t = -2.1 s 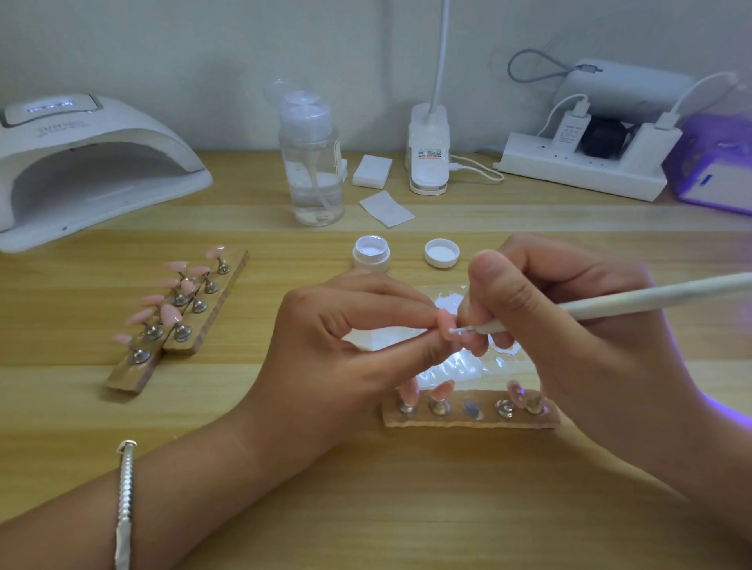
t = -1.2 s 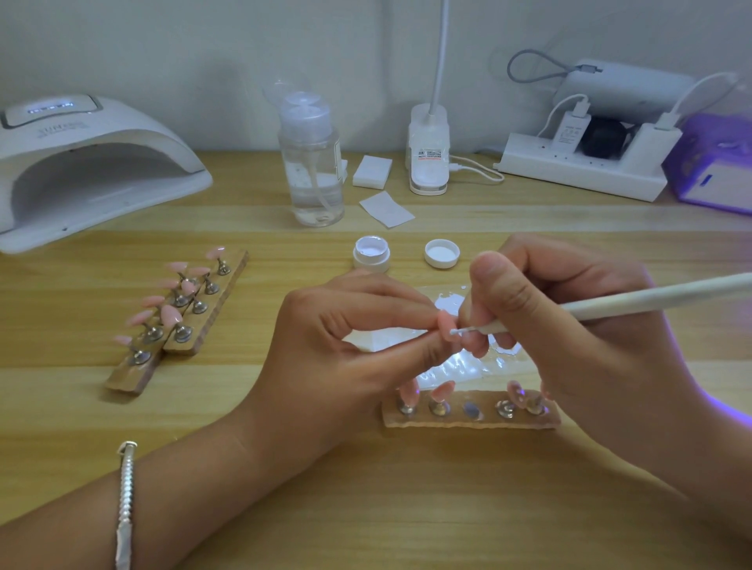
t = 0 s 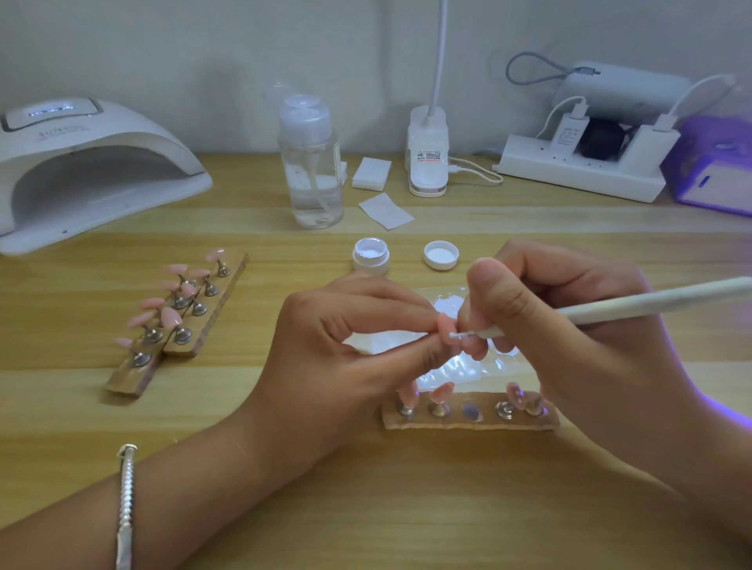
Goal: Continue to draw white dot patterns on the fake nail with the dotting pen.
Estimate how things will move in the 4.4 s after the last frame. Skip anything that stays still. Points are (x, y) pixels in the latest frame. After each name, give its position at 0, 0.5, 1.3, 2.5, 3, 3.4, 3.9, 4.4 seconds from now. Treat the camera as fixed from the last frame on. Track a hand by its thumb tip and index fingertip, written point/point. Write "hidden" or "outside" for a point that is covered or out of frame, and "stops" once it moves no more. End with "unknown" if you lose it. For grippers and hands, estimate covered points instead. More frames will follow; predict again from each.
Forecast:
white dotting pen: (593, 311) (594, 312) (626, 236) (547, 282) (550, 281) (550, 285) (562, 278) (615, 261)
pink fake nail on metal stand: (448, 331) (448, 331) (442, 323) (433, 311) (432, 311) (431, 310) (436, 319) (439, 327)
right hand: (471, 266)/(485, 332) (480, 270)/(488, 331) (527, 210)/(541, 270) (486, 258)/(487, 303) (491, 256)/(489, 305) (484, 255)/(486, 307) (508, 239)/(501, 296) (501, 232)/(503, 284)

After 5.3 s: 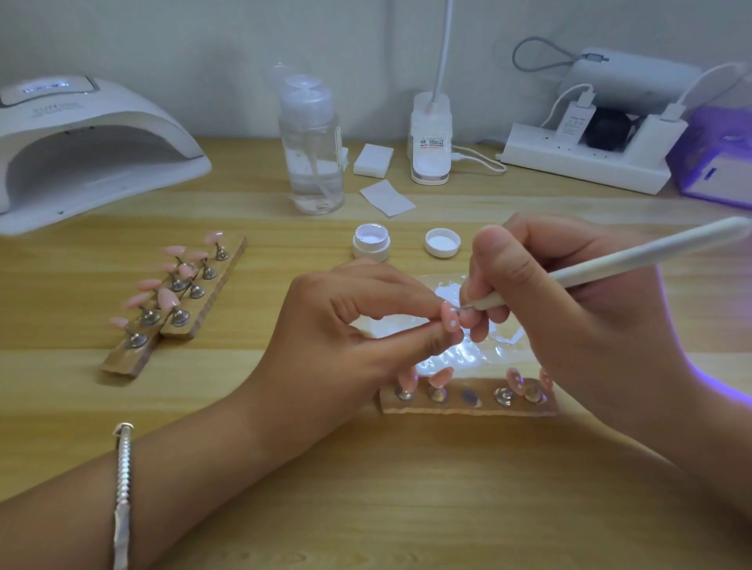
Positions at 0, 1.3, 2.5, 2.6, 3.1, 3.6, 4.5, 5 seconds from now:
white dotting pen: (591, 270) (590, 270) (553, 236) (553, 241) (540, 257) (542, 257) (559, 252) (606, 265)
right hand: (473, 232)/(480, 296) (473, 238)/(475, 295) (500, 213)/(487, 273) (501, 209)/(487, 276) (486, 236)/(476, 288) (490, 235)/(479, 287) (507, 223)/(484, 273) (496, 225)/(492, 287)

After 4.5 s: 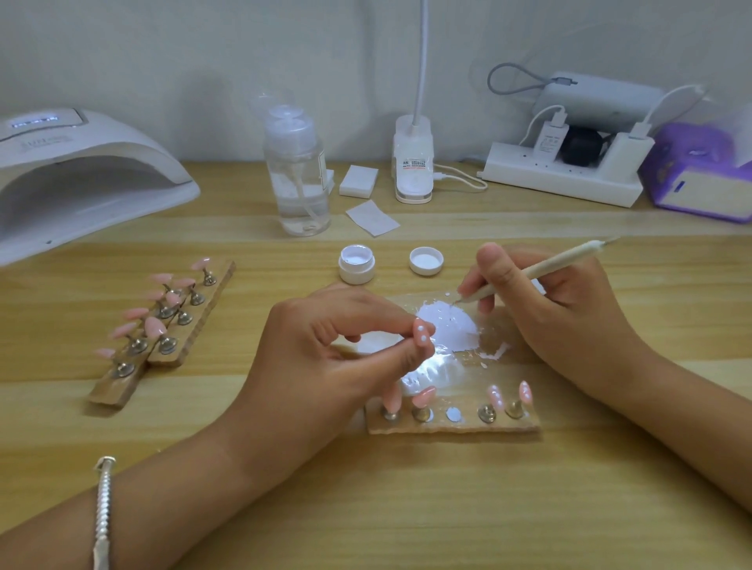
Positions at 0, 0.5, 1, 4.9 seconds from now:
white dotting pen: (533, 271) (567, 289) (560, 292) hidden
right hand: (483, 245)/(464, 292) (465, 253)/(466, 311) (464, 255)/(452, 313) unknown

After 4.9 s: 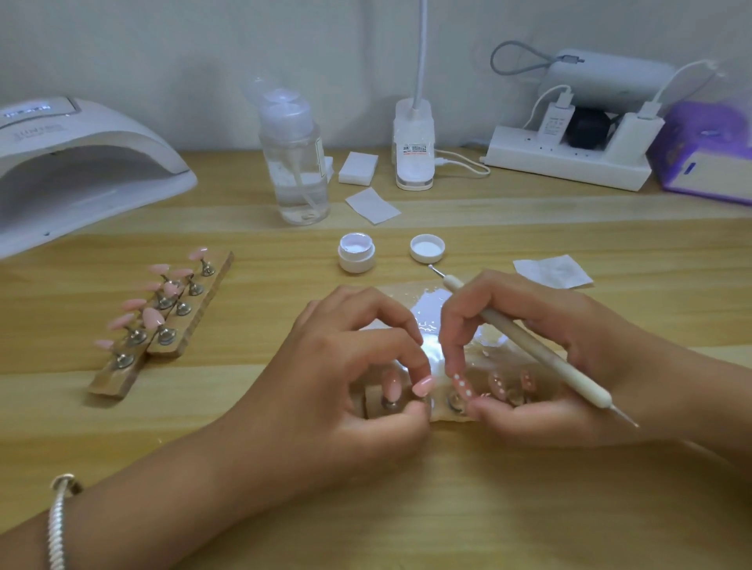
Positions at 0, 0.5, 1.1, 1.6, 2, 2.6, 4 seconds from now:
white dotting pen: hidden hidden hidden (531, 291) (528, 295) (536, 288) (555, 279)
pink fake nail on metal stand: hidden hidden hidden (388, 305) (392, 309) (396, 318) (412, 328)

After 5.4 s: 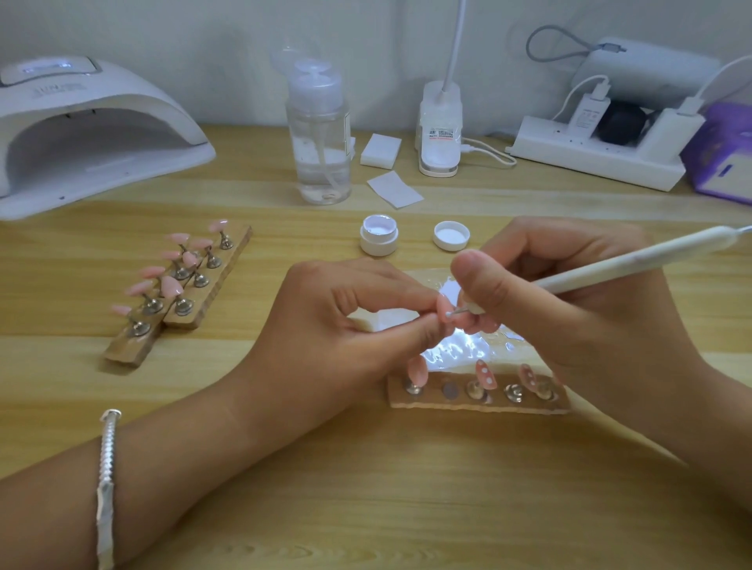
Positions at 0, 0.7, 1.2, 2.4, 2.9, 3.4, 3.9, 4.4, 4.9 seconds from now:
white dotting pen: (590, 275) (589, 274) (636, 216) (564, 258) (565, 259) (626, 237) (603, 273) (602, 273) (595, 276)
right hand: (457, 261)/(467, 300) (459, 259)/(468, 303) (520, 197)/(536, 241) (495, 234)/(497, 288) (497, 236)/(503, 290) (531, 194)/(505, 245) (480, 234)/(479, 295) (489, 234)/(476, 290) (472, 243)/(475, 297)

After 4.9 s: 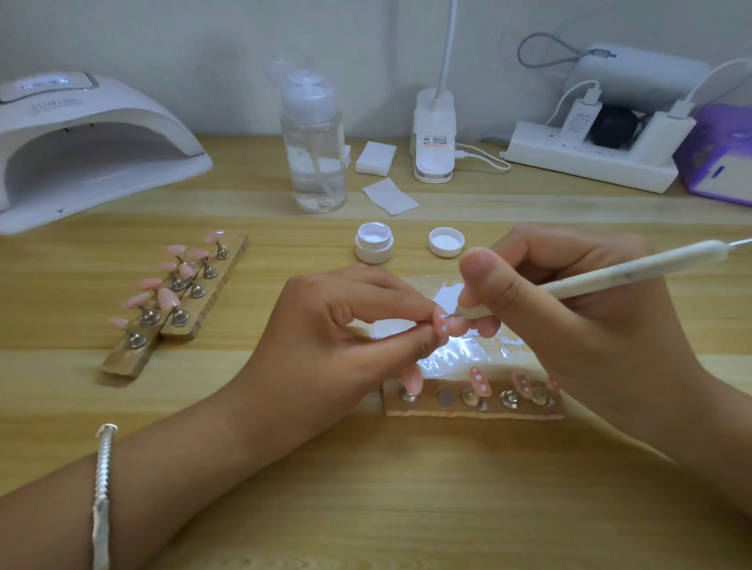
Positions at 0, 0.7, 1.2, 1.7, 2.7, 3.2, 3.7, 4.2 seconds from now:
white dotting pen: (583, 283) (583, 282) (585, 272) (556, 240) (587, 234) (593, 275) stops
right hand: (462, 252)/(467, 305) (459, 255)/(464, 307) (473, 246)/(473, 300) (509, 203)/(493, 271) (500, 209)/(478, 242) (478, 242)/(473, 296) (469, 256)/(468, 302) (464, 258)/(468, 305)

